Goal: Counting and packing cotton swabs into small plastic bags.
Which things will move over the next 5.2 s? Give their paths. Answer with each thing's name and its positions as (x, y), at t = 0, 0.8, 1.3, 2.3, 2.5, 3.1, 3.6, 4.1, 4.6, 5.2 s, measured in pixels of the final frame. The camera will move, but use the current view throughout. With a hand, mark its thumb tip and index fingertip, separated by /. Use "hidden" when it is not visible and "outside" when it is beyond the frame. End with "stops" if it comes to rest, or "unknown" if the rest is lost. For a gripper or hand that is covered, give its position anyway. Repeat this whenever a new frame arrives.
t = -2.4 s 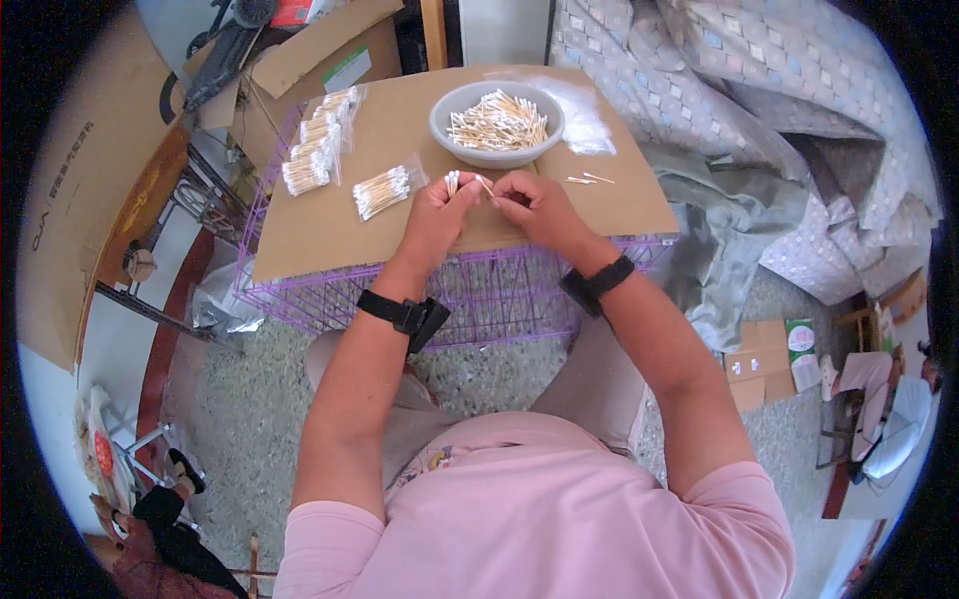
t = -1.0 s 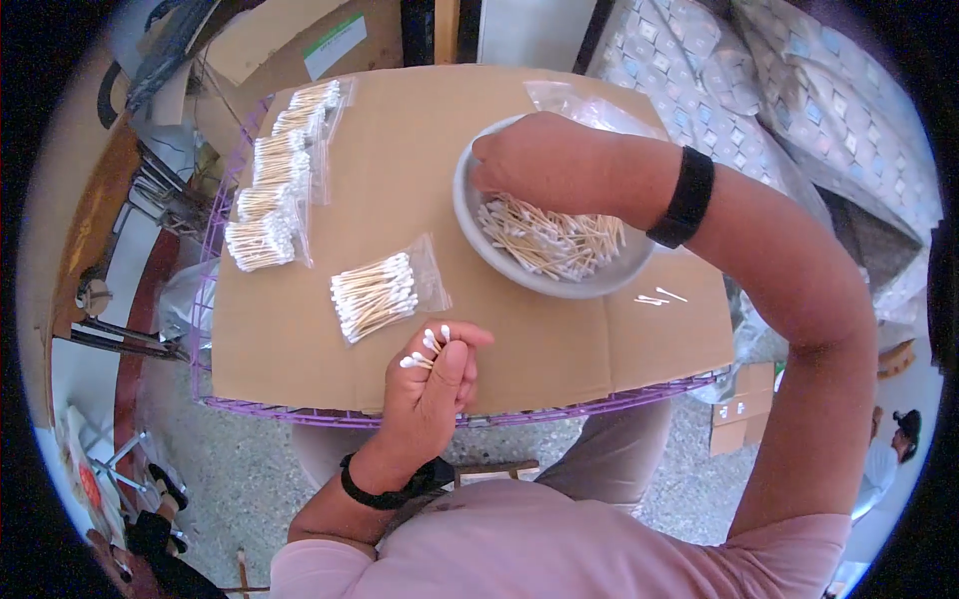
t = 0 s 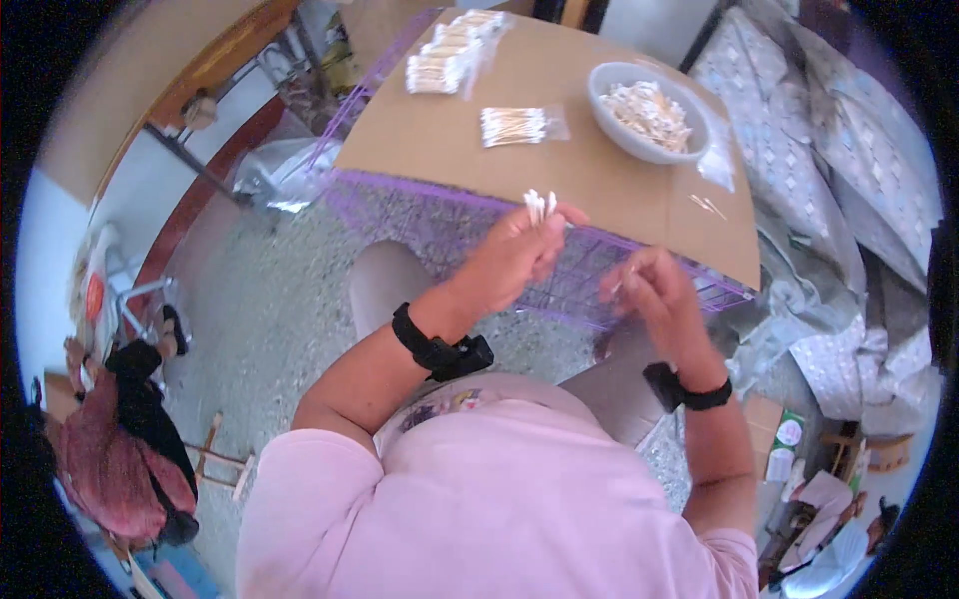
small bunch of cotton swabs: (539, 208) (572, 340) (573, 329) (567, 287) (551, 278) (532, 264) (544, 294) (562, 305) (577, 284) (581, 254)
left hand: (556, 213)/(578, 225) (598, 353)/(609, 362) (598, 343)/(604, 354) (582, 301)/(574, 316) (568, 283)/(576, 315) (554, 279)/(566, 306) (561, 309)/(553, 326) (571, 323)/(568, 343) (574, 294)/(577, 309) (580, 268)/(580, 265)
right hand: (625, 276)/(623, 276) (584, 370)/(578, 359) (593, 364)/(591, 360) (593, 293)/(596, 286) (585, 287)/(584, 283) (556, 298)/(542, 230) (547, 315)/(524, 271) (567, 306)/(561, 292) (591, 281)/(595, 271) (604, 252)/(606, 246)

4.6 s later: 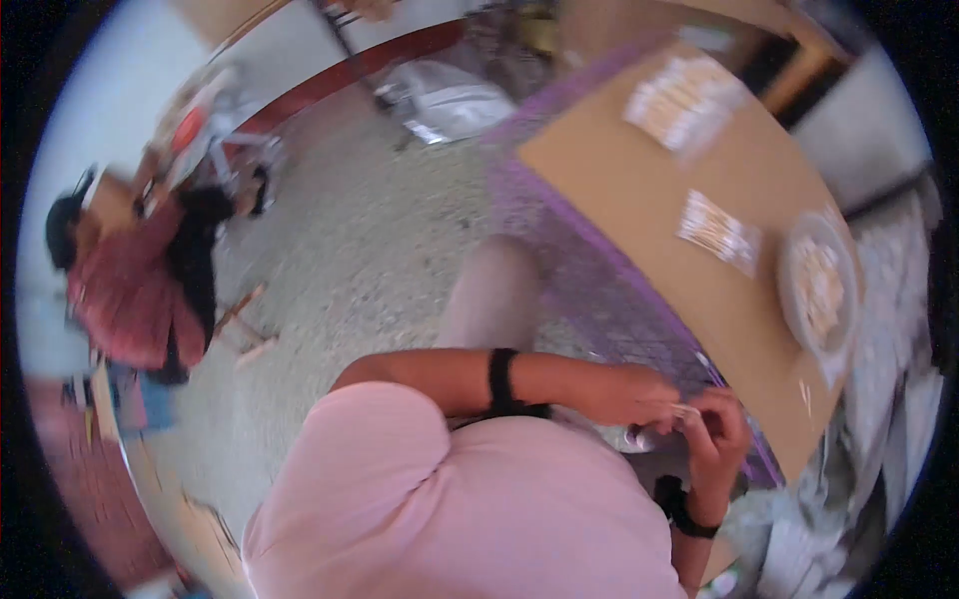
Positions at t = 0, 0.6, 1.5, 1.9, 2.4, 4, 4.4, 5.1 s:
small clear bag of cotton swabs: (716, 231) (716, 231) (696, 233) (724, 299) (729, 355) (727, 331) stops
small bunch of cotton swabs: (674, 409) (698, 395) (750, 375) (761, 374) (772, 378) hidden hidden hidden
left hand: (668, 419)/(659, 426) (690, 409)/(689, 398) (737, 238)/(743, 235) (754, 301)/(760, 294) (764, 360)/(768, 352) (746, 272)/(752, 263) stops
right hand: (687, 414)/(696, 408) (716, 406)/(721, 403) (758, 386)/(760, 386) (770, 387)/(773, 385) (780, 390)/(784, 385) (748, 354)/(748, 350) (744, 352)/(746, 340) (743, 361)/(753, 341)

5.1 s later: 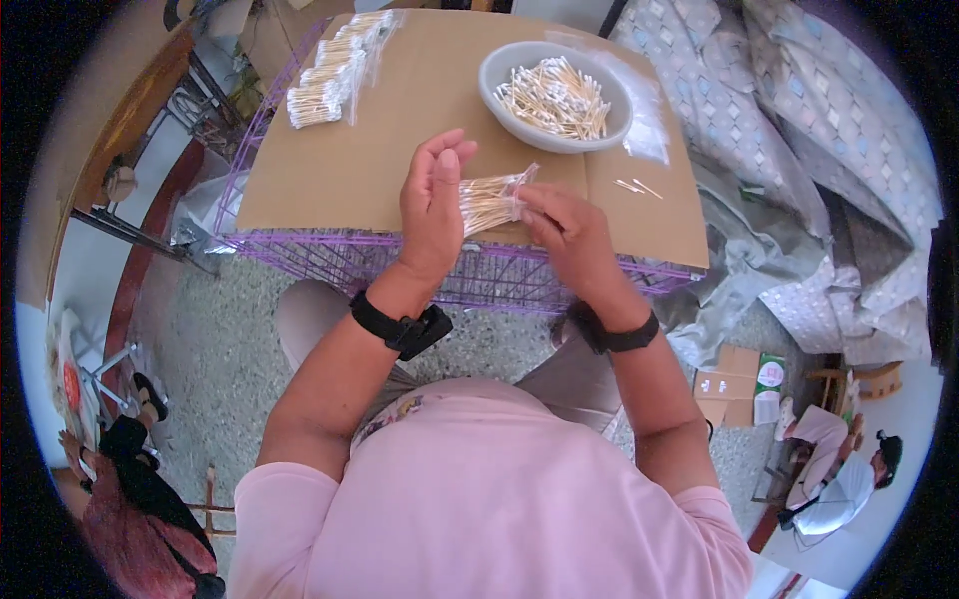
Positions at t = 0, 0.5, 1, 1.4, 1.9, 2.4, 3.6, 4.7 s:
small clear bag of cotton swabs: (490, 202) (498, 201) (516, 204) (510, 204) (490, 205) (484, 199) (487, 204) (491, 208)
left hand: (445, 153)/(461, 138) (450, 153)/(462, 137) (499, 191)/(502, 176) (478, 167)/(487, 162) (433, 151)/(459, 141) (444, 159)/(461, 144) (456, 225)/(463, 214) (464, 225)/(477, 207)
right hand: (528, 216)/(522, 193) (543, 222)/(542, 197) (563, 221)/(568, 213) (547, 241)/(554, 198) (523, 253)/(524, 201) (511, 246)/(517, 192) (520, 251)/(514, 210) (534, 233)/(536, 213)

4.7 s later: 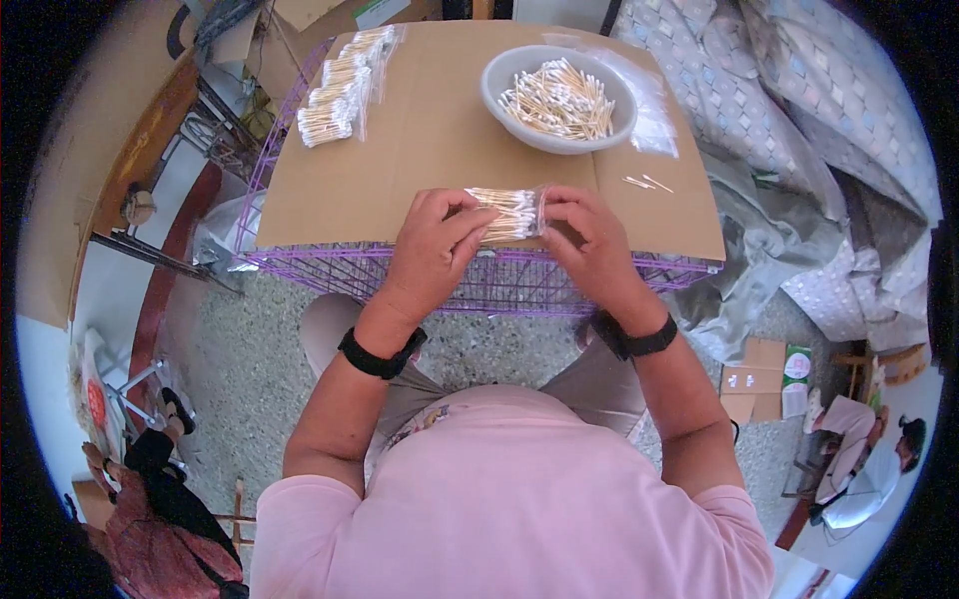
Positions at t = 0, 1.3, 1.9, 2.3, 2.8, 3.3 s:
small clear bag of cotton swabs: (503, 214) (505, 215) (498, 215) (496, 204) (469, 197) (473, 187)
left hand: (478, 232)/(489, 214) (481, 237)/(488, 207) (482, 266)/(466, 189) (452, 219)/(428, 172) (406, 172)/(423, 147) (477, 230)/(464, 158)
right hand: (547, 236)/(548, 216) (540, 239)/(535, 210) (538, 242)/(536, 205) (526, 248)/(541, 183) (495, 245)/(508, 178) (492, 213)/(494, 173)

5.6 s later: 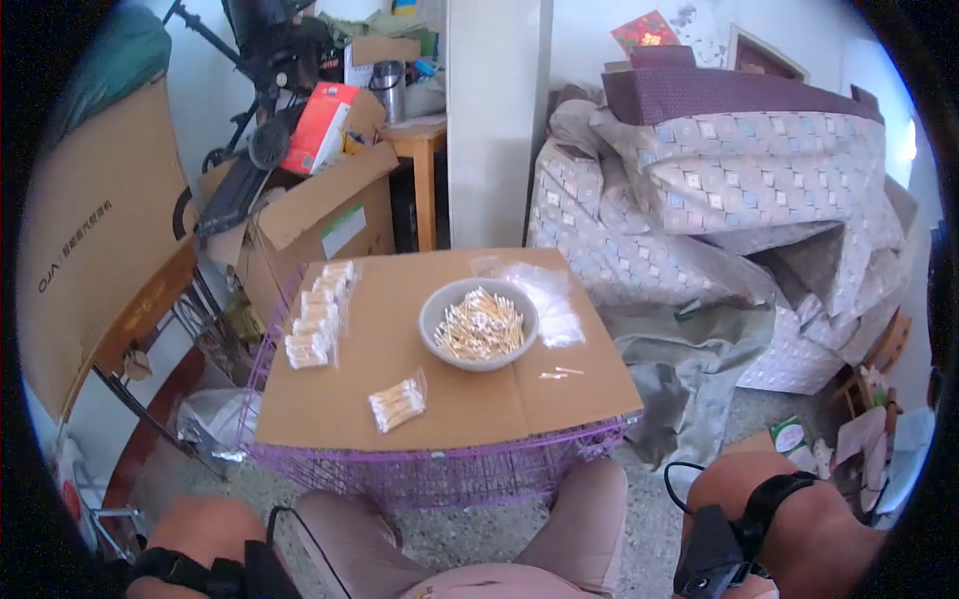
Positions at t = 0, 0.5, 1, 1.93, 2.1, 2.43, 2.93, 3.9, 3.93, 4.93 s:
single cotton swab: hidden hidden hidden hidden hidden (492, 367) (498, 387) (477, 395) (477, 395) (487, 395)

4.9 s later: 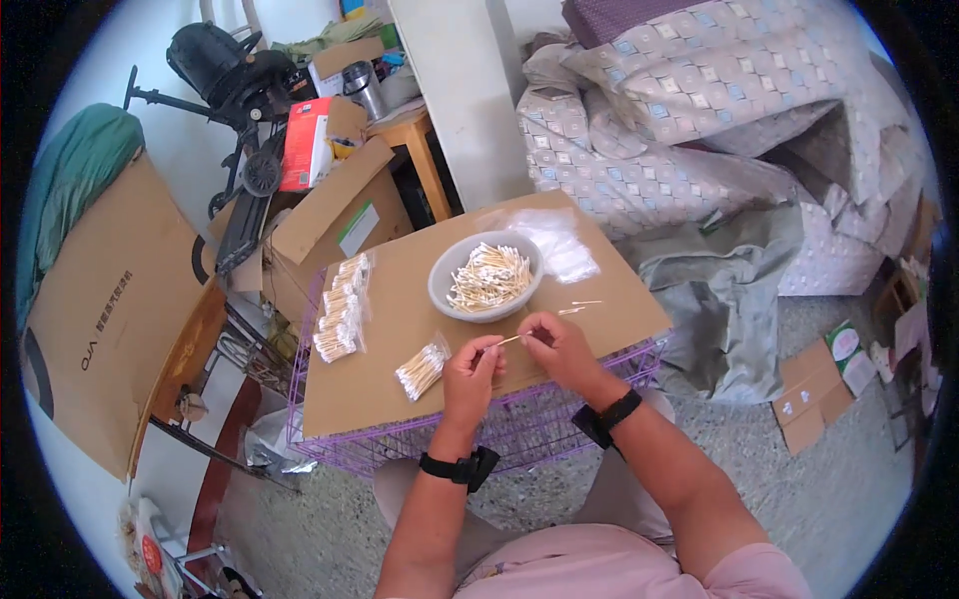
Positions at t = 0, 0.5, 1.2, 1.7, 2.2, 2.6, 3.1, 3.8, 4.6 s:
single cotton swab: (506, 340) (517, 338) (490, 350) (503, 345) (483, 348) (518, 341) (524, 340) (504, 343) (524, 342)
left hand: (495, 347)/(500, 340) (508, 351)/(509, 346) (477, 345)/(481, 343) (494, 351)/(496, 353) (473, 346)/(480, 350) (503, 350)/(505, 349) (523, 358)/(520, 352) (495, 346)/(497, 344) (516, 357)/(513, 351)
right hand: (524, 339)/(525, 334) (527, 336)/(527, 326) (506, 352)/(510, 348) (509, 336)/(513, 333) (499, 350)/(502, 343) (522, 344)/(524, 340) (524, 339)/(527, 336) (521, 346)/(523, 343) (529, 335)/(529, 333)

